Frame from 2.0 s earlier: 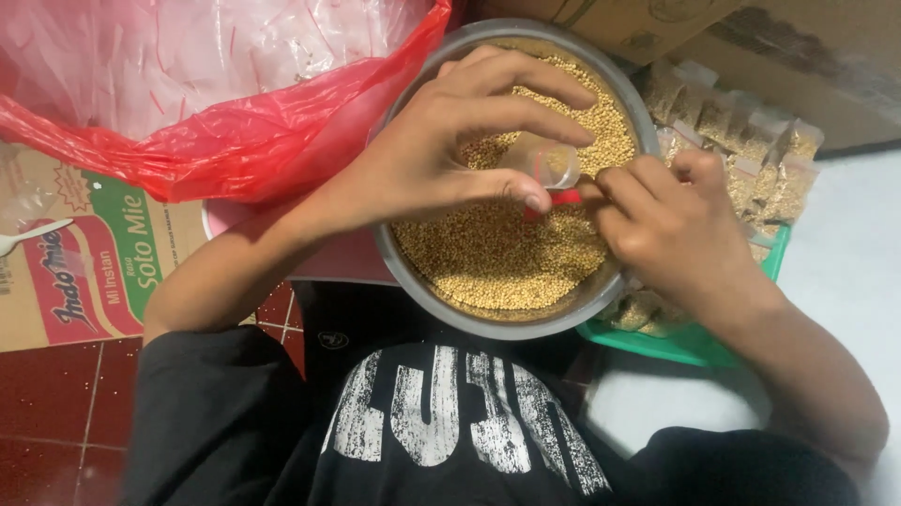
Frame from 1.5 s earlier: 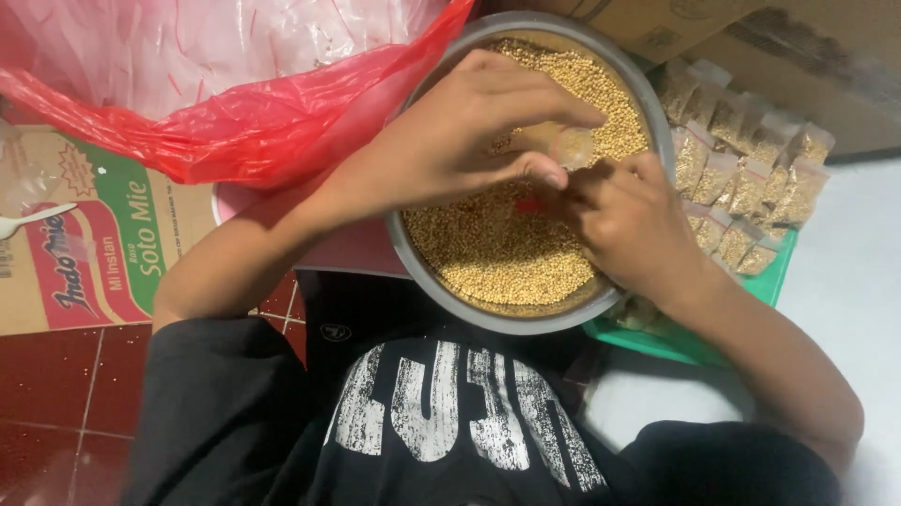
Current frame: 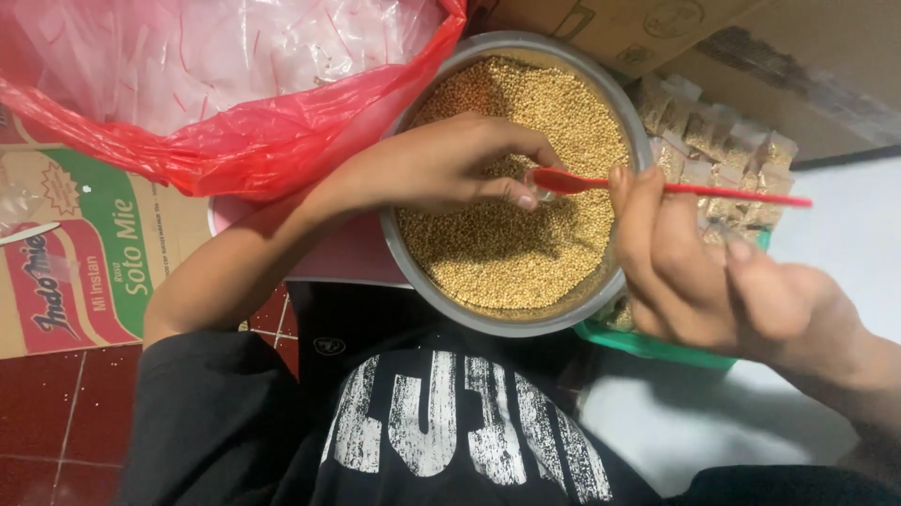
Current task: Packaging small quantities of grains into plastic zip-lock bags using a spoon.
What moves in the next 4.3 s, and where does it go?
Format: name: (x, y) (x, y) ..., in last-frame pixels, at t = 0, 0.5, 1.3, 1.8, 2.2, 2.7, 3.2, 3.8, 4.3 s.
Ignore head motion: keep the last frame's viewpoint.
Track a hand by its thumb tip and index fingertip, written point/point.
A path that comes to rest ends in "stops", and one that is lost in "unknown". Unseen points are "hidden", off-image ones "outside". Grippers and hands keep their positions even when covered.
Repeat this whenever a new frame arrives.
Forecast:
red plastic spoon: (664, 187) (533, 255) (519, 250) stops
small clear zip-lock bag: (541, 187) (546, 160) (554, 164) (555, 162) (541, 163) (543, 181) (552, 210) (562, 196) (553, 182)
left hand: (531, 208)/(554, 171) (537, 166)/(567, 150) (536, 160)/(564, 113) (536, 158)/(528, 138) (540, 174)/(519, 148) (522, 192)/(523, 172) (525, 216)/(537, 199) (539, 193)/(527, 175) (543, 185)/(536, 169)
right hand: (649, 190)/(631, 153) (554, 260)/(544, 238) (564, 165)/(569, 151) (560, 164)/(569, 141) (550, 167)/(554, 156) (548, 186)/(553, 174) (569, 218)/(582, 218) (565, 221)/(574, 181) (566, 184)/(572, 187)

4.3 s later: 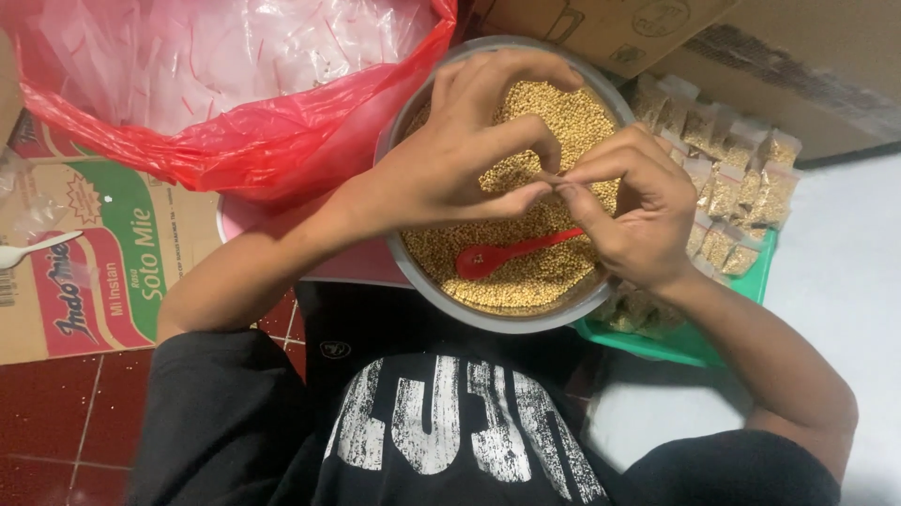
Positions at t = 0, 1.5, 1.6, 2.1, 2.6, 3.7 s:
small clear zip-lock bag: (552, 184) (533, 192) (534, 192) (540, 212) (635, 227) (701, 250)
left hand: (541, 186)/(534, 170) (530, 191)/(527, 183) (530, 195)/(521, 188) (536, 211)/(508, 205) (537, 215)/(514, 207) (478, 262)/(450, 245)
right hand: (565, 186)/(571, 189) (555, 198)/(565, 197) (554, 200)/(564, 201) (562, 220)/(569, 217) (671, 233)/(682, 227) (690, 258)/(704, 240)

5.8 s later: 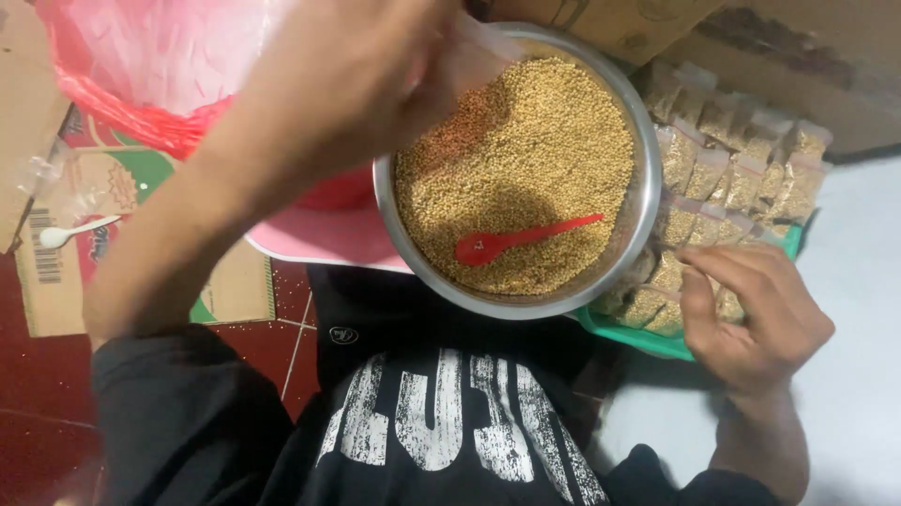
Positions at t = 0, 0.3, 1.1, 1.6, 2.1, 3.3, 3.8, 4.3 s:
red plastic spoon: (525, 236) (525, 236) (525, 236) (525, 236) (525, 236) (525, 236) (510, 240) (544, 134)
small clear zip-lock bag: (479, 56) (589, 177) (579, 164) (567, 165) (589, 133) (560, 183) (548, 130) (518, 67)
left hand: (471, 79)/(471, 46) (561, 175)/(563, 144) (553, 170)/(549, 160) (548, 157)/(528, 152) (551, 118)/(529, 118) (547, 219)/(587, 148) (537, 164)/(566, 103) (504, 86)/(537, 49)
right hand: (695, 260)/(698, 249) (597, 190)/(598, 149) (596, 188)/(601, 146) (601, 163)/(610, 160) (595, 168)/(634, 104) (562, 248)/(557, 238) (551, 268)/(530, 250) (558, 151)/(539, 133)

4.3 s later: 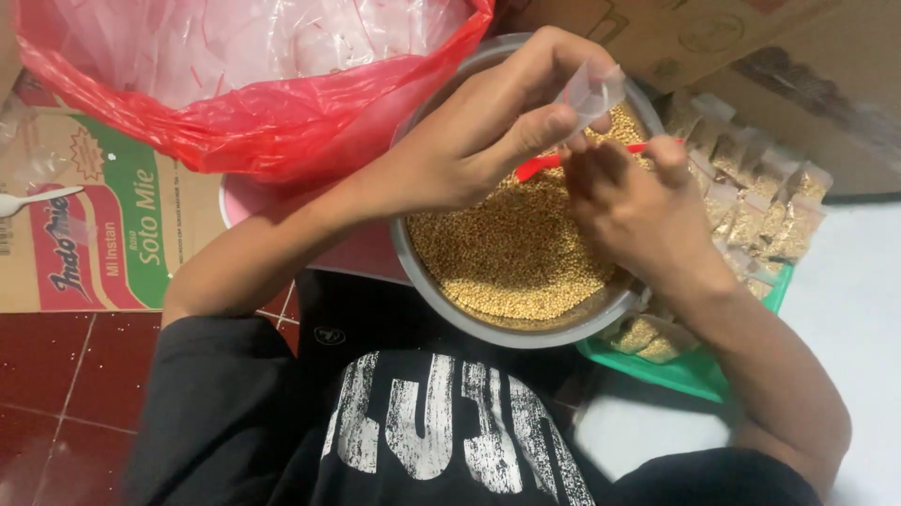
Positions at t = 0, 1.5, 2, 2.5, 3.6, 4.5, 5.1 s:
red plastic spoon: (584, 156) (735, 186) (685, 183) (660, 201) (732, 173) (556, 236) (556, 236)
small clear zip-lock bag: (588, 96) (567, 183) (595, 121) (587, 123) (575, 170) (592, 147) (599, 144)
left hand: (573, 116)/(608, 77) (558, 203)/(547, 183) (585, 143)/(607, 101) (580, 131)/(594, 113) (571, 175)/(562, 177) (574, 146)/(637, 93) (607, 137)/(597, 112)
right hand: (586, 168)/(569, 147) (707, 158)/(682, 152) (679, 159)/(662, 171) (640, 202)/(623, 191) (765, 158)/(739, 142) (615, 181)/(635, 134) (614, 128)/(625, 135)

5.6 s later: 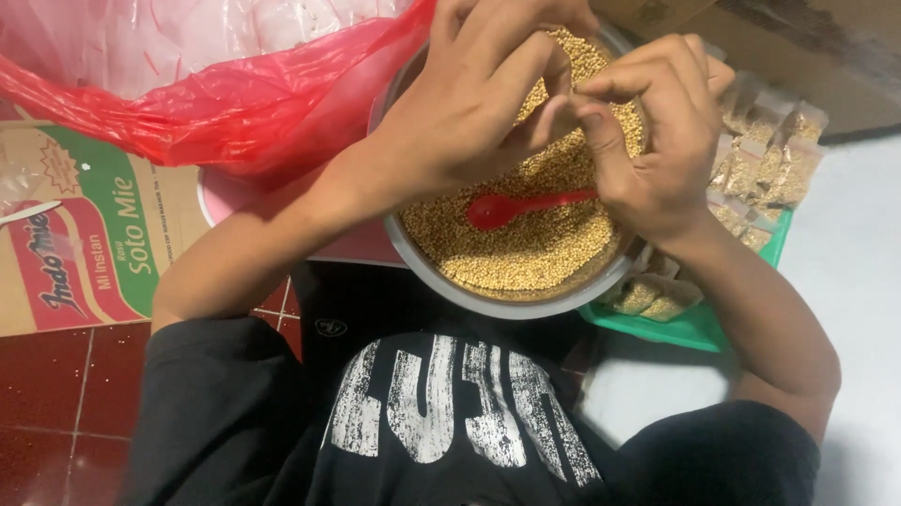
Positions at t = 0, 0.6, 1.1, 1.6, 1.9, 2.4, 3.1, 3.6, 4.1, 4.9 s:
small clear zip-lock bag: (569, 107) (561, 114) (569, 108) (561, 141) (564, 165) (574, 197) (569, 216) (563, 212) (571, 195) (542, 190)
left hand: (567, 102)/(552, 89) (566, 111)/(553, 98) (555, 90)/(547, 73) (543, 131)/(545, 115) (553, 147)/(543, 132) (534, 204)/(539, 175) (522, 226)/(519, 206) (513, 222)/(516, 205) (514, 188)/(503, 179) (523, 191)/(528, 175)
right hand: (575, 105)/(587, 101) (574, 120)/(570, 112) (589, 119)/(597, 115) (571, 146)/(575, 142) (589, 172)/(591, 168) (596, 208)/(596, 200) (548, 236)/(564, 206) (551, 235)/(557, 205) (566, 207)/(570, 197) (556, 200)/(555, 198)

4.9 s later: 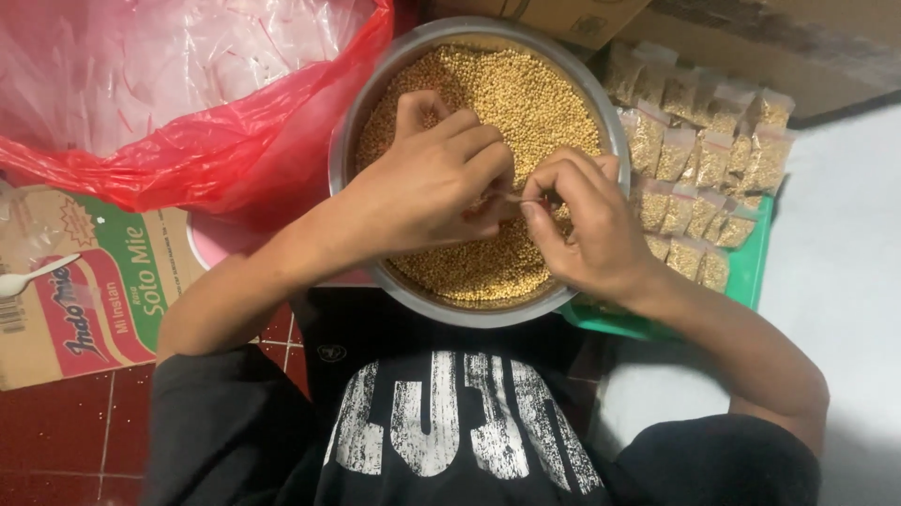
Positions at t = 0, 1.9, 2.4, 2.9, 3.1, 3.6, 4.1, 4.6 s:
small clear zip-lock bag: (512, 200) (731, 222) hidden hidden hidden hidden hidden hidden
small clear zip-lock bag: hidden hidden hidden hidden hidden (543, 97) (541, 105) (520, 164)
left hand: (495, 202)/(495, 188) (274, 117)/(296, 148) (190, 35)/(146, 62) (88, 30)/(80, 47) (198, 34)/(209, 38) (504, 113)/(500, 99) (487, 115)/(480, 99) (520, 199)/(514, 86)
right hand: (529, 207)/(527, 206) (742, 244)/(733, 202) (692, 243)/(692, 235) (671, 256)/(674, 246) (668, 260)/(673, 253) (600, 155)/(585, 125) (583, 124)/(583, 97) (531, 151)/(544, 87)

